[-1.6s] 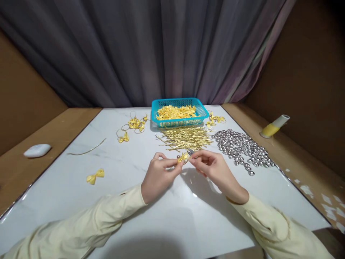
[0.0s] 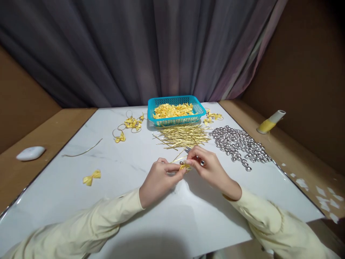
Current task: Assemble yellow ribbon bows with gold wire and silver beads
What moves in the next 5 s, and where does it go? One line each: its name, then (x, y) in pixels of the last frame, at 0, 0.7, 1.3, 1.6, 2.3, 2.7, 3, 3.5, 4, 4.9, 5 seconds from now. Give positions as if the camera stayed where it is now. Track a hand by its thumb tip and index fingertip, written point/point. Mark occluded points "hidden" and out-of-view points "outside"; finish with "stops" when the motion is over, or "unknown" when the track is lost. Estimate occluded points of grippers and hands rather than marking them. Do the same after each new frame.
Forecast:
yellow ribbon bow with gold wire and silver bead: (185, 166) (185, 165) (181, 160) (180, 158) (178, 157) (179, 158) (178, 158) (178, 158) (179, 158) (180, 165) (181, 165)
left hand: (184, 169)/(188, 173) (186, 167)/(188, 174) (181, 164)/(185, 170) (180, 164)/(185, 167) (179, 161)/(181, 167) (180, 164)/(182, 167) (179, 163)/(182, 167) (179, 163)/(183, 164) (180, 163)/(182, 169) (179, 170)/(178, 179) (179, 171)/(179, 179)
right hand: (187, 160)/(190, 165) (189, 159)/(190, 166) (188, 157)/(194, 173) (185, 160)/(187, 170) (189, 160)/(184, 162) (183, 163)/(181, 165) (187, 160)/(182, 162) (187, 163)/(183, 165) (185, 165)/(185, 168) (194, 164)/(189, 167) (195, 164)/(190, 167)

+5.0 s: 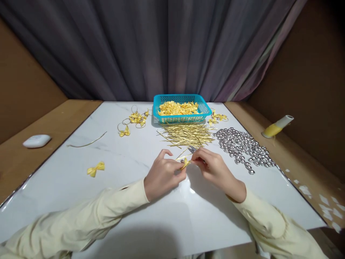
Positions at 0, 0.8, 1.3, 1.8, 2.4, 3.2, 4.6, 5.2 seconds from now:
yellow ribbon bow with gold wire and silver bead: (185, 163) (186, 165) (186, 165) (185, 164) (186, 165) (185, 167) (186, 155) (183, 151)
left hand: (183, 168)/(183, 176) (184, 169)/(184, 178) (184, 169)/(184, 177) (184, 169)/(182, 177) (184, 169)/(182, 178) (187, 172)/(186, 179) (188, 159)/(185, 171) (184, 153)/(185, 161)
right hand: (199, 162)/(194, 164) (195, 161)/(194, 165) (194, 161)/(193, 164) (194, 164)/(194, 167) (195, 164)/(195, 167) (196, 163)/(194, 166) (186, 163)/(185, 165) (197, 166)/(198, 169)

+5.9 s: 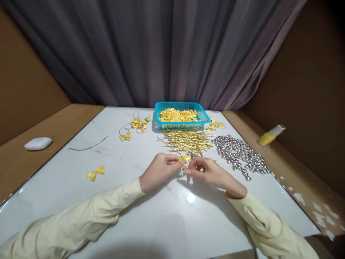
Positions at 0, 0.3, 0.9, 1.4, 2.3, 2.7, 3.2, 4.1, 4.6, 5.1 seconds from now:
left hand: (186, 162)/(183, 172) (185, 163)/(183, 175) (183, 161)/(186, 169) (184, 159)/(185, 166) (183, 158)/(184, 166) (184, 158)/(183, 167) (187, 164)/(190, 169) (188, 162)/(187, 167) (187, 162)/(194, 167) (186, 159)/(194, 163)
right hand: (187, 171)/(189, 172) (185, 170)/(188, 173) (189, 173)/(194, 180) (194, 165)/(195, 173) (198, 167)/(189, 163) (198, 162)/(190, 165) (200, 164)/(200, 171) (192, 168)/(189, 170) (191, 170)/(188, 170) (192, 172)/(188, 175)

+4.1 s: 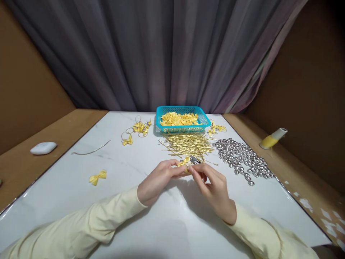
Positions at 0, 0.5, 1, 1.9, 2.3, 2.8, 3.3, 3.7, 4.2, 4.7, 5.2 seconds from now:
left hand: (190, 166)/(189, 171) (188, 166)/(196, 172) (188, 163)/(195, 167) (189, 167)/(195, 176) (192, 171)/(198, 175) (187, 166)/(190, 171) (185, 167)/(188, 170) (186, 168)/(189, 169) (184, 166)/(186, 170) (185, 172)/(188, 175) (186, 173)/(188, 177)
right hand: (194, 172)/(190, 174) (193, 174)/(190, 174) (194, 176)/(190, 179) (193, 175)/(189, 181) (192, 176)/(190, 186) (194, 173)/(188, 171) (190, 171)/(187, 166) (187, 168)/(184, 165) (191, 170)/(188, 171) (192, 172)/(193, 174) (189, 169)/(192, 178)

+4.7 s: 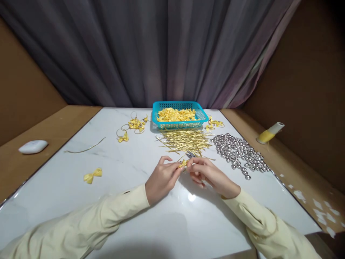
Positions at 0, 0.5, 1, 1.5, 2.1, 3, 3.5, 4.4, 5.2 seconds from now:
left hand: (182, 168)/(185, 172) (182, 170)/(185, 174) (184, 171)/(186, 173) (184, 169)/(186, 174) (185, 171)/(188, 175) (184, 169)/(187, 171) (184, 166)/(186, 170) (186, 173)/(188, 178) (186, 173)/(185, 184)

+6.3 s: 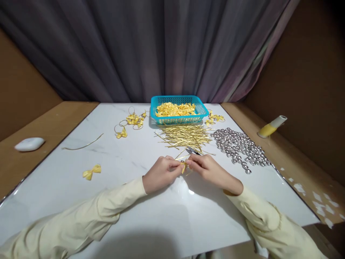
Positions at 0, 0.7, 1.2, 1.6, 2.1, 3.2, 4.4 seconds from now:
yellow ribbon bow with gold wire and silver bead: (184, 166) (183, 165) (183, 165) (183, 161) (183, 161) (184, 166) (182, 159)
right hand: (187, 162)/(190, 172) (185, 161)/(189, 170) (184, 161)/(189, 171) (185, 166)/(191, 166) (184, 168)/(186, 174) (191, 165)/(189, 169) (186, 163)/(188, 165)

